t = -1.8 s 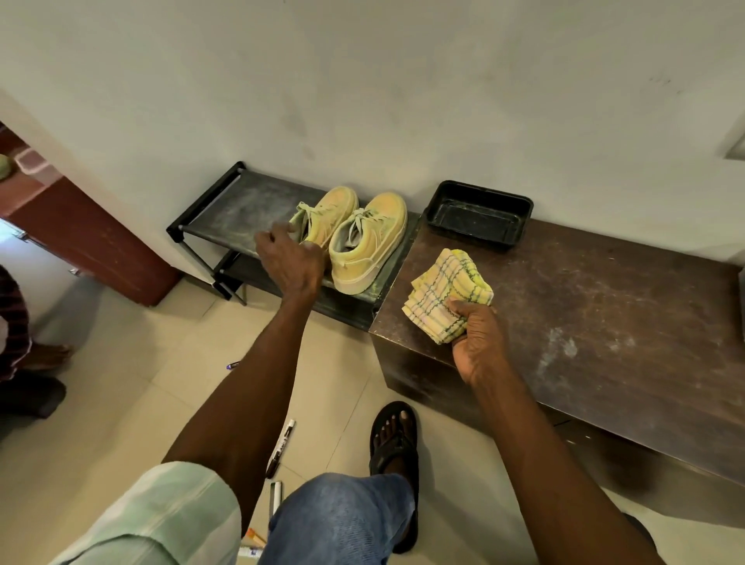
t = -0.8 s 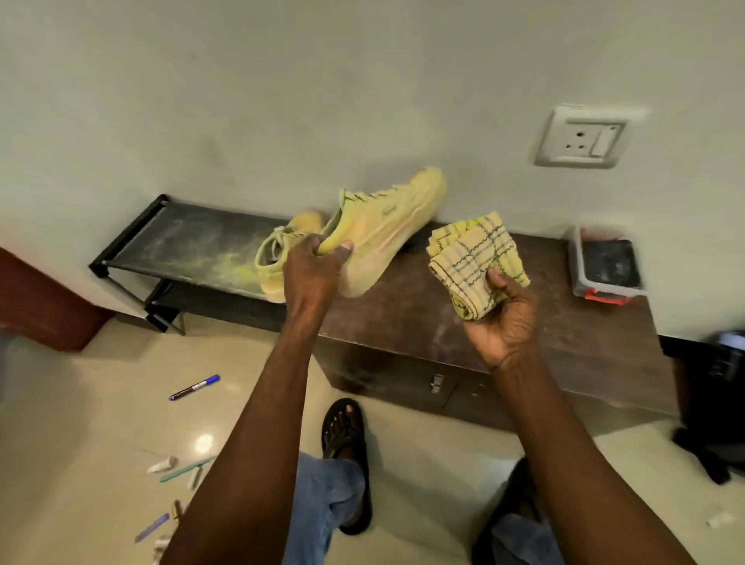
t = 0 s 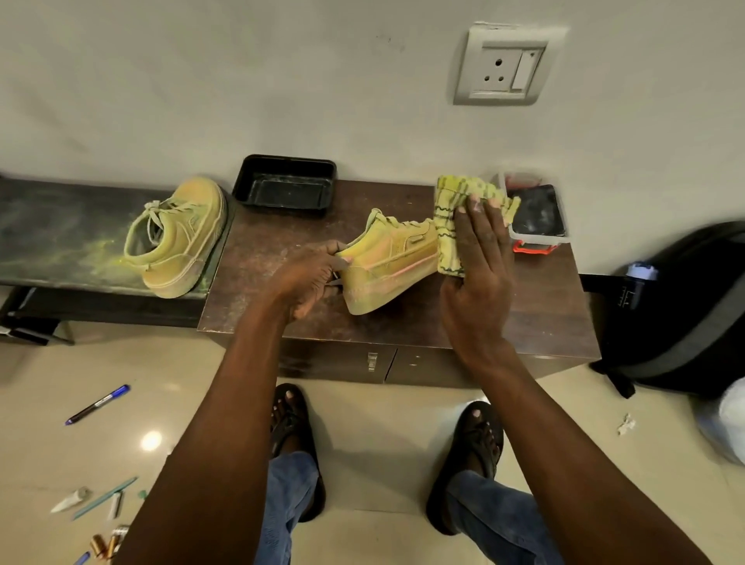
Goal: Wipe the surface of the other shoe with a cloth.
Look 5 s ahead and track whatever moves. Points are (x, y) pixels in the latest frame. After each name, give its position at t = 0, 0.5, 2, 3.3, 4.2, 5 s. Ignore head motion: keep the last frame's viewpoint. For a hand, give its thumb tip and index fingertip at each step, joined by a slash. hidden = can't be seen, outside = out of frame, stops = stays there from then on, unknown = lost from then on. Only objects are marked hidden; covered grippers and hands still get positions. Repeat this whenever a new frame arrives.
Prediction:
yellow sneaker: (405, 256) (405, 234) (408, 232) (387, 235) (414, 237) (373, 260)
yellow checked cloth: (469, 221) (395, 256) (395, 260) (413, 267) (382, 256) (419, 244)
left hand: (351, 266)/(360, 259) (346, 258)/(358, 260) (341, 265)/(357, 263) (337, 257)/(352, 264) stops
right hand: (468, 262)/(464, 212) (414, 291)/(389, 246) (403, 297)/(376, 265) (406, 311)/(381, 272) (391, 291)/(363, 259) (415, 285)/(399, 240)

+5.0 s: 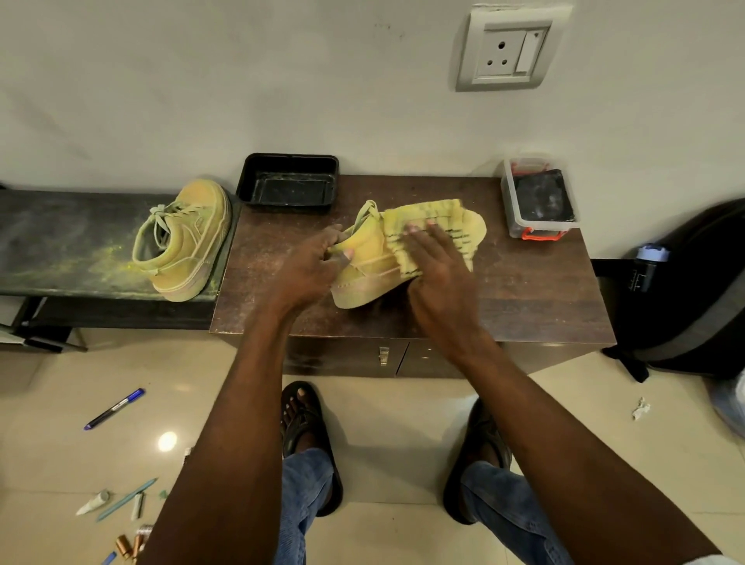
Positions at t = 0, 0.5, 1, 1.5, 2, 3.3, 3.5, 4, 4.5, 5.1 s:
yellow sneaker: (382, 254) (394, 257) (376, 257) (415, 244) (381, 252) (392, 247) (409, 230) (392, 245) (382, 254) (401, 233)
yellow checked cloth: (428, 235) (469, 225) (418, 240) (378, 274) (428, 250) (450, 242) (390, 259) (456, 238) (428, 242) (400, 256)
left hand: (351, 251)/(359, 255) (357, 257)/(364, 260) (350, 255)/(353, 262) (339, 254)/(346, 260) (338, 250)/(343, 260) (346, 252)/(350, 260) (342, 253)/(353, 258) (344, 254)/(358, 257) (348, 257)/(366, 254) (349, 241)/(345, 214)
right hand: (426, 278)/(407, 233) (448, 268)/(440, 225) (415, 285)/(394, 242) (392, 310)/(363, 276) (431, 290)/(402, 253) (427, 292)/(403, 251) (418, 293)/(387, 257) (448, 282)/(432, 234) (415, 290)/(387, 247) (415, 293)/(386, 257)

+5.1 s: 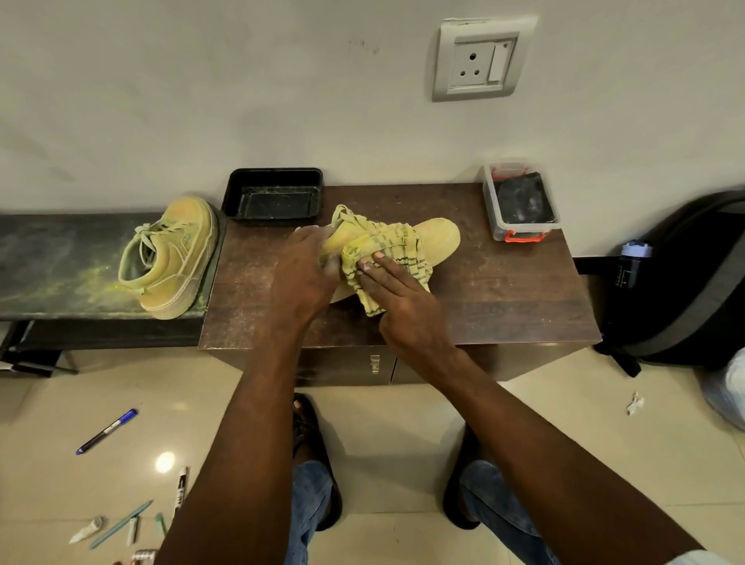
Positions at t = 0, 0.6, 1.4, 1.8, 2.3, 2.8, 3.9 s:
yellow sneaker: (384, 241) (364, 254) (356, 254) (363, 260) (361, 261) (360, 261) (367, 264)
yellow checked cloth: (384, 264) (451, 250) (409, 255) (443, 249) (416, 256) (440, 245) (441, 254)
left hand: (333, 252)/(328, 225) (319, 261)/(323, 240) (339, 252)/(333, 246) (332, 257)/(330, 248) (345, 254)/(333, 249) (347, 252)/(330, 263) (346, 252)/(334, 264)
right hand: (400, 300)/(370, 265) (434, 288)/(425, 241) (427, 287)/(405, 254) (439, 280)/(423, 248) (426, 291)/(402, 258) (427, 284)/(407, 252) (448, 284)/(434, 253)

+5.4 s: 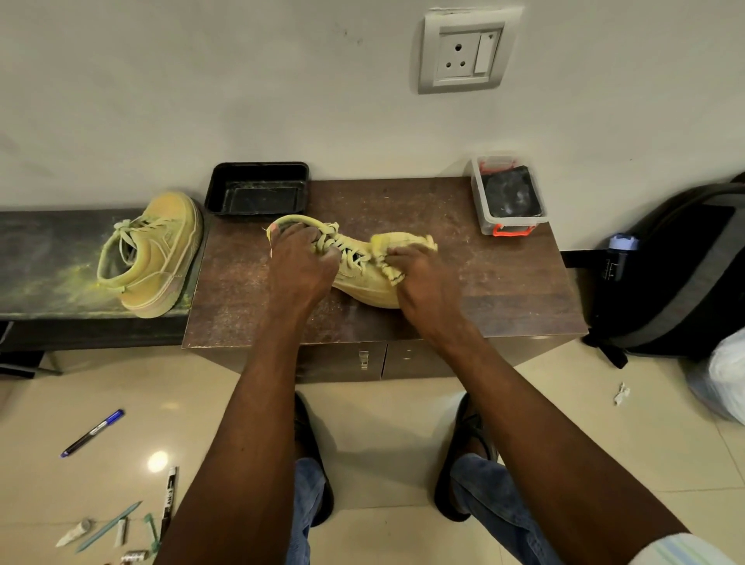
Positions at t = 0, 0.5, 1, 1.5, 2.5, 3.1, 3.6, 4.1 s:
yellow sneaker: (350, 263) (352, 271) (347, 274) (348, 268) (319, 267) (317, 263) (330, 293) (316, 292)
yellow checked cloth: (400, 252) (412, 247) (379, 261) (391, 255) (314, 333) (314, 321) (386, 253) (369, 246)
left hand: (333, 247)/(325, 255) (321, 256)/(325, 238) (325, 257)/(330, 236) (322, 245)/(321, 232) (308, 252)/(304, 238) (300, 250)/(298, 235) (302, 260)/(314, 239) (298, 279)/(294, 287)
right hand: (413, 277)/(392, 254) (417, 272)/(401, 246) (403, 279)/(384, 257) (402, 277)/(385, 256) (335, 371)/(304, 355) (341, 353)/(309, 328) (399, 281)/(381, 241) (371, 283)/(357, 239)

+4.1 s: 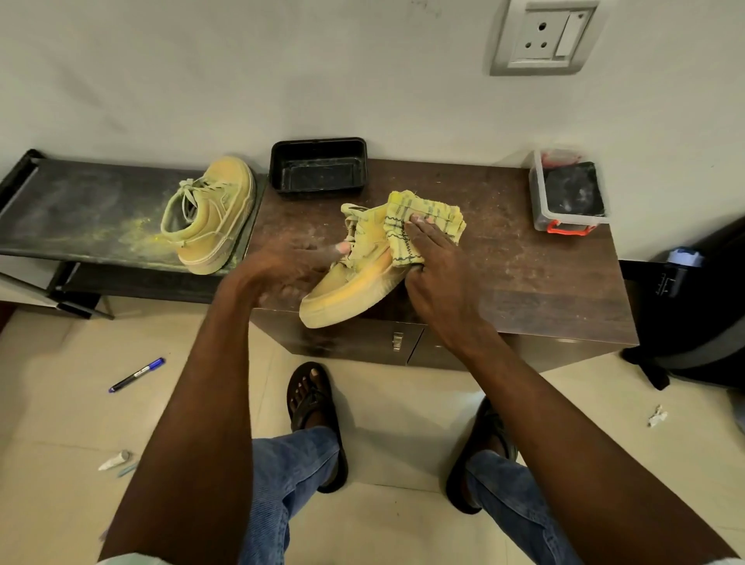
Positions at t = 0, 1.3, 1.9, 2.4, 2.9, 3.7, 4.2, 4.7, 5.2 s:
yellow sneaker: (365, 266) (385, 236) (375, 239) (381, 229) (407, 230) (410, 231) (386, 241) (400, 236) (405, 224)
yellow checked cloth: (423, 226) (450, 218) (424, 226) (417, 240) (365, 268) (360, 260) (438, 216) (470, 222) (436, 218)
left hand: (352, 250)/(343, 260) (339, 301)/(331, 247) (343, 299)/(333, 247) (344, 296)/(337, 252) (343, 294)/(342, 250) (343, 299)/(343, 257) (348, 301)/(341, 248) (350, 299)/(342, 250) (378, 273)/(379, 222)
right hand: (419, 264)/(410, 218) (435, 263)/(419, 218) (440, 275)/(422, 228) (420, 284)/(399, 236) (399, 292)/(369, 258) (398, 287)/(364, 249) (445, 255)/(431, 213) (454, 274)/(440, 220) (442, 263)/(424, 218)

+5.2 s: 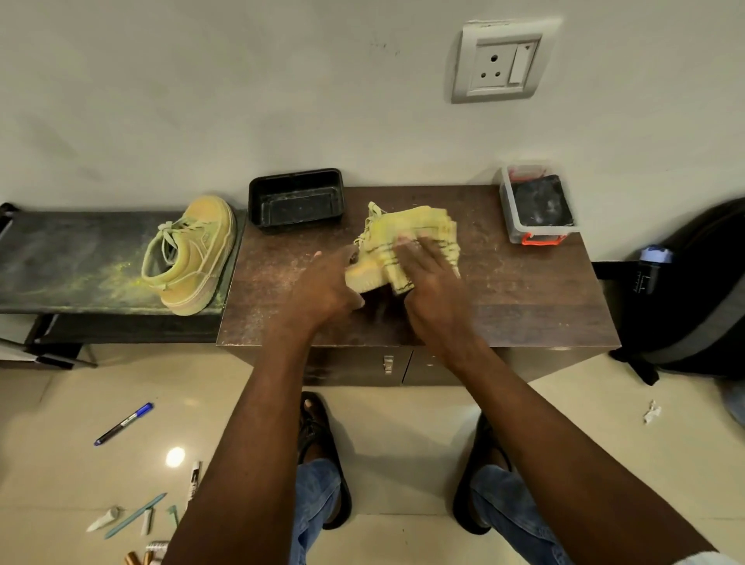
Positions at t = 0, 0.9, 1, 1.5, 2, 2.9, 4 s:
yellow sneaker: (384, 250) (397, 248) (395, 248) (386, 248) (414, 238) (379, 252) (407, 239)
yellow checked cloth: (413, 242) (466, 238) (458, 241) (429, 248) (390, 257) (415, 243) (403, 259)
left hand: (362, 300)/(359, 250) (354, 284)/(351, 250) (355, 283)/(351, 248) (352, 283)/(356, 258) (353, 281)/(359, 267) (353, 286)/(355, 254) (351, 278)/(362, 255)
right hand: (423, 286)/(402, 243) (466, 267)/(456, 241) (454, 274)/(443, 241) (422, 298)/(395, 262) (398, 301)/(369, 263) (435, 282)/(413, 242) (407, 300)/(379, 261)

